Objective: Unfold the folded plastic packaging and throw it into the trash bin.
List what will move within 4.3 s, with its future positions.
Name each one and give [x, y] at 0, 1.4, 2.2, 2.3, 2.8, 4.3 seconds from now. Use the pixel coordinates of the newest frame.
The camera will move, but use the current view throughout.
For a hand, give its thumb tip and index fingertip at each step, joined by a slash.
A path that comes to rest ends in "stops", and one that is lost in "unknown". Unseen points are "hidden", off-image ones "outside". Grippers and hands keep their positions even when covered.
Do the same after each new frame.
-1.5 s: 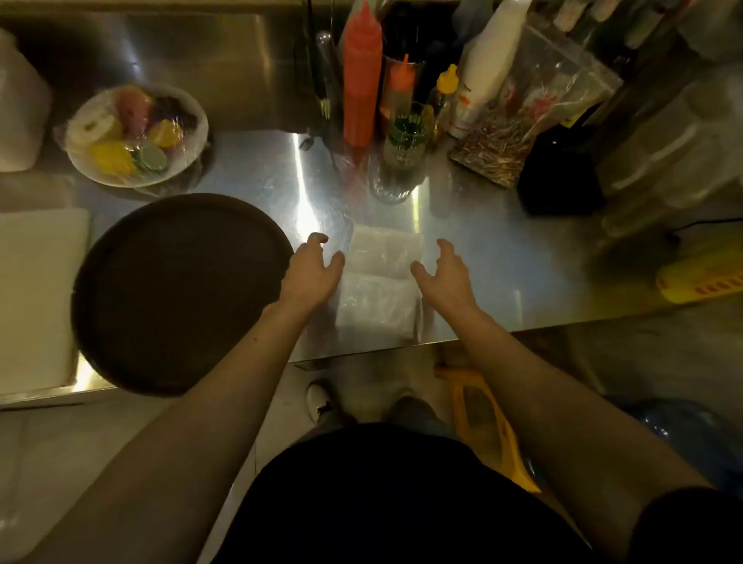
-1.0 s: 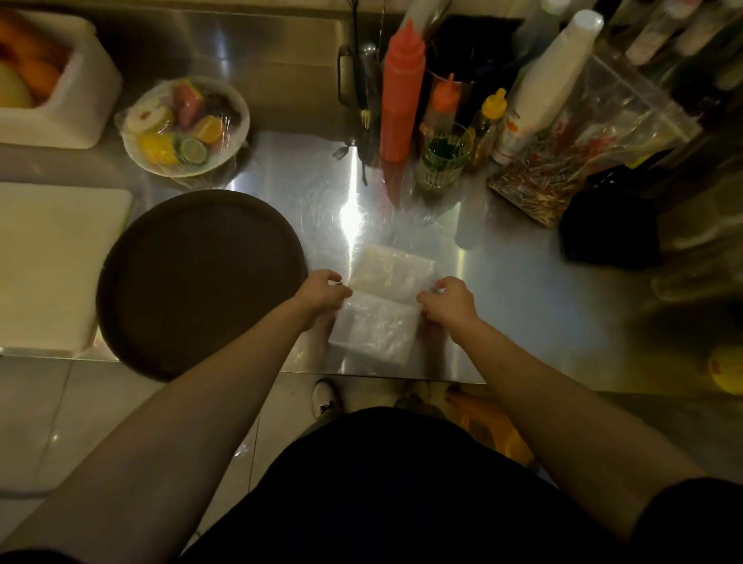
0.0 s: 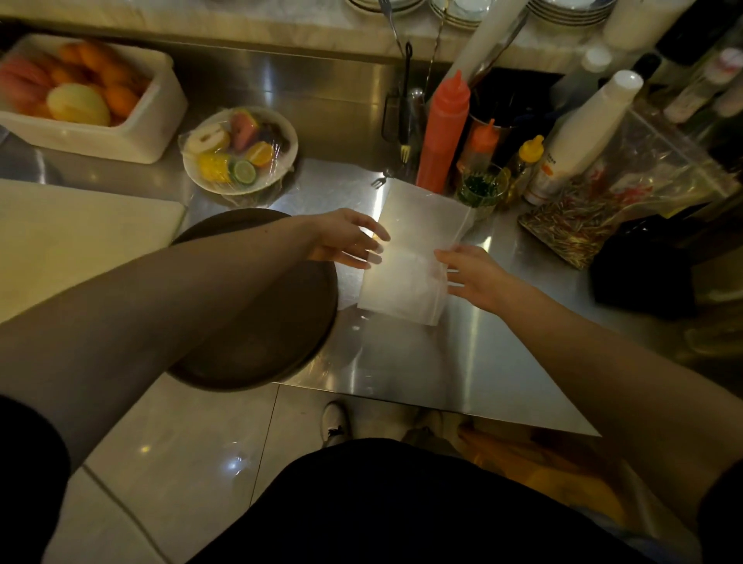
translucent plastic packaging: [412, 251] [430, 92] [403, 107] [413, 109] [397, 70] [264, 103]
left hand: [371, 245]/[386, 240] [364, 92]/[373, 65] [372, 50]/[368, 55] [377, 69]/[392, 58] [359, 53]/[369, 46] [209, 103]/[215, 76]
right hand: [433, 255]/[435, 250] [483, 104]/[485, 76] [473, 34]/[468, 16] [470, 23]/outside outside [276, 79]/[272, 47]

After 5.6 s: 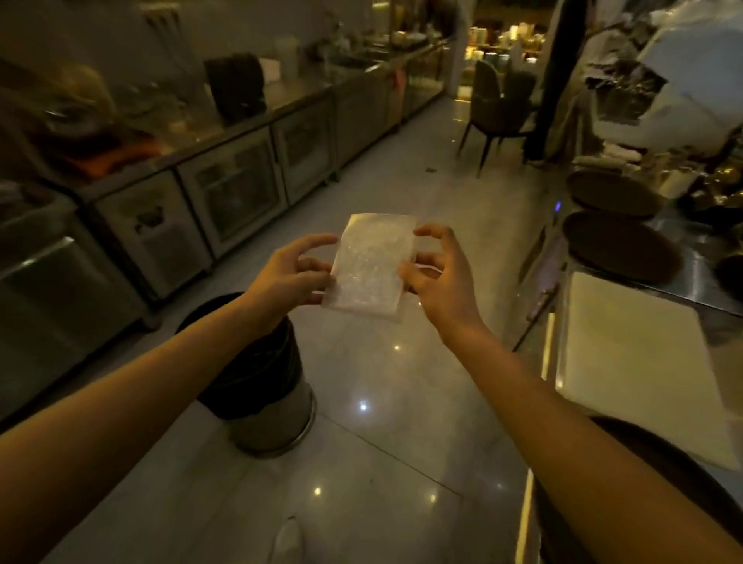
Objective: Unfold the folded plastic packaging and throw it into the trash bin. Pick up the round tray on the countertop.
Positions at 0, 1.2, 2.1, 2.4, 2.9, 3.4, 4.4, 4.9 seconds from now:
translucent plastic packaging: [370, 264] [183, 261] [221, 301] [221, 301] [221, 301] hidden hidden hidden
round dark brown tray: [633, 494] [633, 494] [633, 494] [633, 494] [633, 494] [633, 494] [629, 516] [621, 529]
left hand: [325, 282]/[332, 243] [123, 256]/[124, 242] [164, 219]/[163, 218] [163, 201]/[166, 208] [244, 196]/[248, 211] [425, 295]/[440, 285] [616, 417]/[625, 399] [617, 436]/[617, 415]
right hand: [390, 263]/[403, 233] [165, 244]/[163, 227] [193, 208]/[203, 194] [190, 195]/[208, 183] [270, 201]/[293, 190] [466, 314]/[507, 306] outside outside

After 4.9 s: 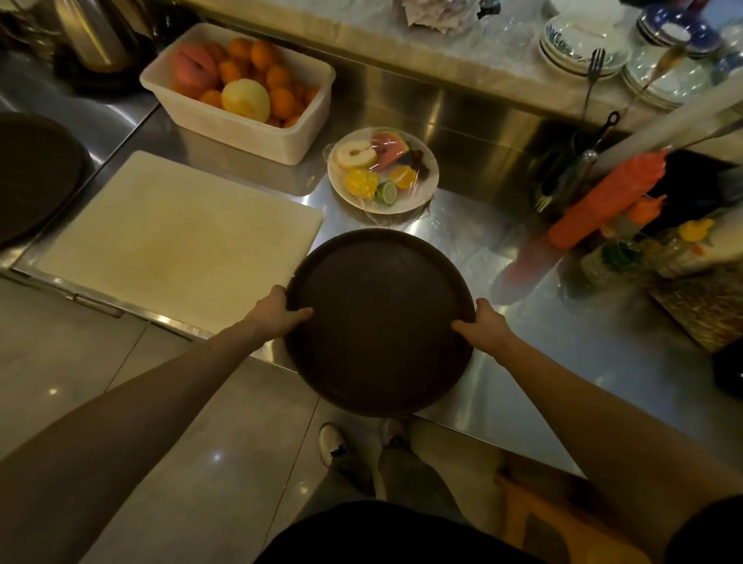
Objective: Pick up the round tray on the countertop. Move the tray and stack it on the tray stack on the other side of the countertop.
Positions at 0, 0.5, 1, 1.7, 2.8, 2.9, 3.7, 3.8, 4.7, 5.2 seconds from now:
round dark brown tray: [380, 321] [375, 311] [304, 272] [16, 343] outside outside outside outside [8, 191] outside
left hand: [311, 310]/[285, 294] [321, 297]/[278, 276] [225, 291]/[154, 277] outside outside outside outside outside outside outside
right hand: [455, 323]/[474, 311] [451, 295]/[473, 285] [385, 239]/[406, 214] [22, 297]/[65, 250] outside/[43, 158] [5, 172]/[50, 156] [16, 179]/[60, 156] [22, 177]/[65, 155] [57, 173]/[88, 154] [60, 173]/[86, 153]

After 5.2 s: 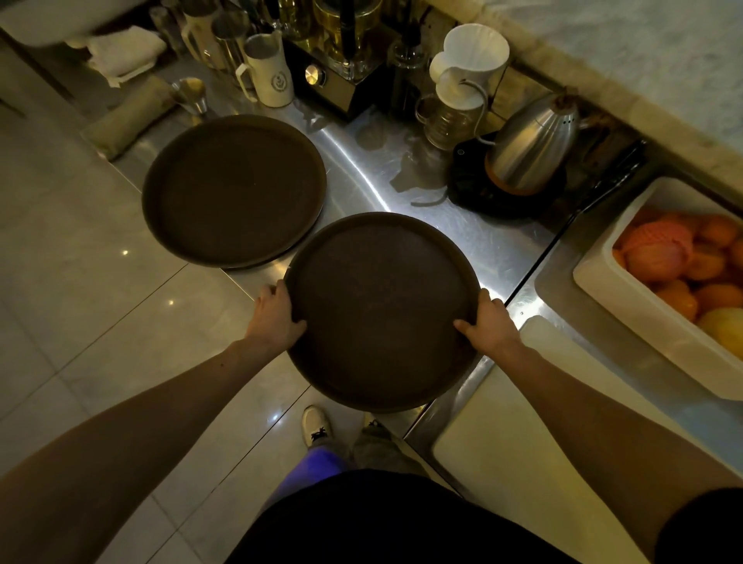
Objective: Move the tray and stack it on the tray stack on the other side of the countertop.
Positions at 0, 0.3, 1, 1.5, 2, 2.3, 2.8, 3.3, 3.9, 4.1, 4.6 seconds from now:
round dark brown tray: [234, 191] [234, 191] [234, 191] [234, 191] [234, 191] [234, 194] [243, 201] [228, 196] [301, 230] [333, 259] [379, 317]
left hand: [303, 321]/[285, 285] [299, 333]/[286, 307] [215, 292]/[203, 283] [60, 270]/[55, 254] [97, 210]/[89, 201] [134, 188]/[121, 182] [163, 184]/[152, 176] [152, 169]/[141, 161] [233, 180]/[232, 157] [268, 209]/[267, 184] [298, 265]/[301, 253]
right hand: [455, 322]/[478, 297] [454, 322]/[477, 298] [362, 268]/[388, 232] [206, 245]/[234, 204] [248, 201]/[280, 169] [284, 197]/[315, 173] [292, 204]/[324, 191] [268, 196]/[307, 194] [334, 268]/[390, 274] [372, 303]/[426, 315] [433, 360]/[474, 365]

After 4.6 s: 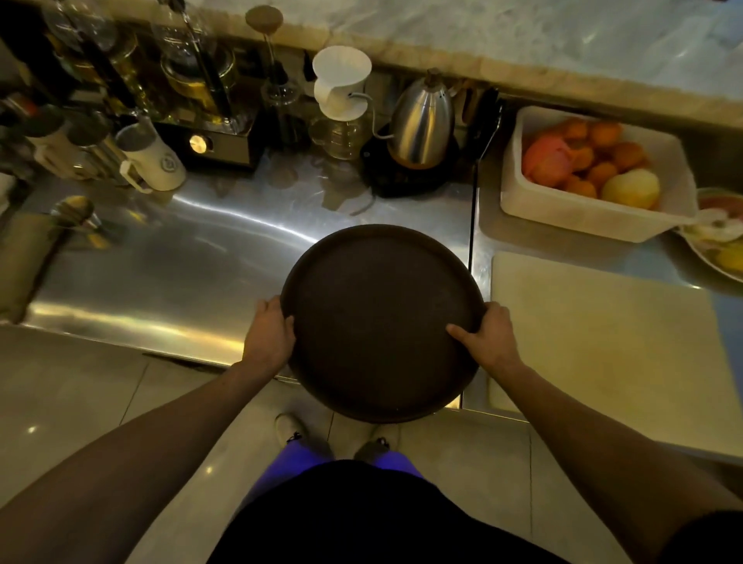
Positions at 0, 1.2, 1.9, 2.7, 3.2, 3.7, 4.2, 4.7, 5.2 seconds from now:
round dark brown tray: [382, 322] [379, 321] [378, 322] [379, 322] [370, 307] [279, 285] [113, 236] [48, 129] outside
left hand: [289, 316]/[284, 305] [288, 318]/[282, 307] [292, 313]/[284, 303] [286, 312]/[280, 309] [260, 298]/[257, 287] [105, 274]/[110, 251] outside outside outside
right hand: [449, 329]/[480, 315] [443, 326]/[474, 314] [450, 319]/[468, 308] [456, 314]/[467, 309] [462, 300]/[472, 291] [383, 279]/[402, 263] [244, 223]/[284, 191] [210, 82]/[246, 54] outside

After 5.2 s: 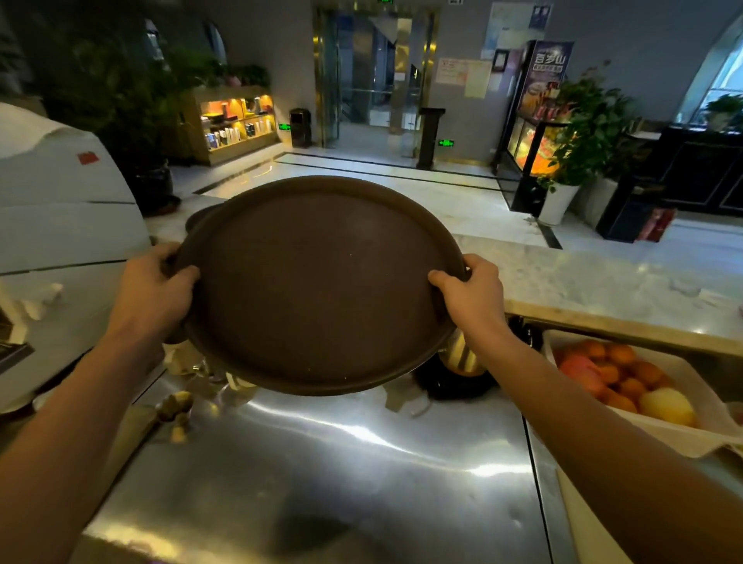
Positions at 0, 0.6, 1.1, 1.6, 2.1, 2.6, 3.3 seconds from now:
round dark brown tray: [322, 285] [287, 223] [248, 177] [254, 166] [252, 193] [244, 218] [243, 219]
left hand: [196, 264]/[198, 246] [178, 203]/[178, 186] [154, 162]/[158, 154] [179, 153]/[179, 147] [192, 188]/[195, 188] [189, 210]/[186, 212] [191, 216]/[184, 213]
right hand: [435, 267]/[440, 261] [380, 208]/[388, 203] [319, 161]/[338, 159] [318, 156]/[329, 155] [309, 190]/[312, 190] [298, 214]/[302, 216] [297, 212]/[300, 214]

